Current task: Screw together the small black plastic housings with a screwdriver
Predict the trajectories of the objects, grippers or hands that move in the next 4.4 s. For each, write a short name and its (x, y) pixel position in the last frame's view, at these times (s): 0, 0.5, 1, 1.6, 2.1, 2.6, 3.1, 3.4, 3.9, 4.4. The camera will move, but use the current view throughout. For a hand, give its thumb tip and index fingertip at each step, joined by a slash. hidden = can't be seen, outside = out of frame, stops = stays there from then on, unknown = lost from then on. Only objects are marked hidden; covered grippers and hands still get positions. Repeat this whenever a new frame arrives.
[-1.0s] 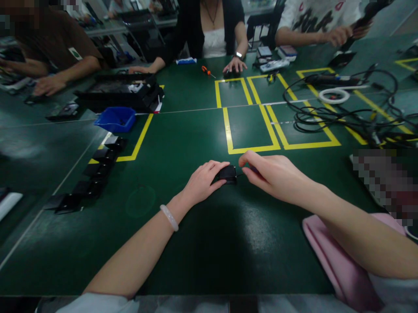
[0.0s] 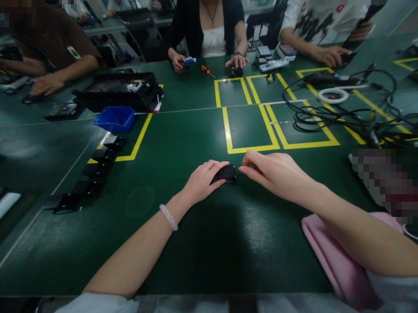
left hand: (225, 180)/(229, 164) (225, 180)/(229, 164) (225, 179)/(229, 164) (224, 179)/(228, 164) (225, 180)/(229, 164) (225, 181)/(227, 161) (225, 180)/(228, 165) (224, 179)/(227, 163) (234, 180)/(234, 173) (236, 177)/(233, 176)

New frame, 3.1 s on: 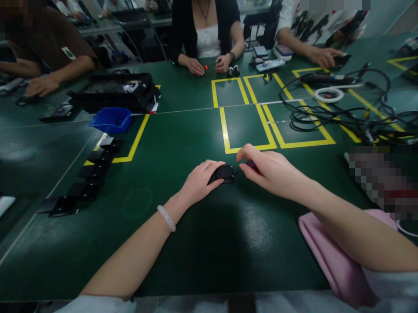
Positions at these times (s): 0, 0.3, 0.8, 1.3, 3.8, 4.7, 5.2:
small black plastic housing: (224, 174) (224, 173) (227, 177) hidden (224, 174) (227, 179) (229, 182)
left hand: (223, 180)/(225, 165) (222, 179)/(225, 163) (231, 180)/(231, 173) (234, 177)/(231, 176) unknown
right hand: (242, 167)/(239, 162) (242, 166)/(241, 163) (245, 168)/(239, 161) (248, 167)/(242, 162) (239, 154)/(242, 154) (239, 155)/(243, 154) (237, 159)/(239, 157)

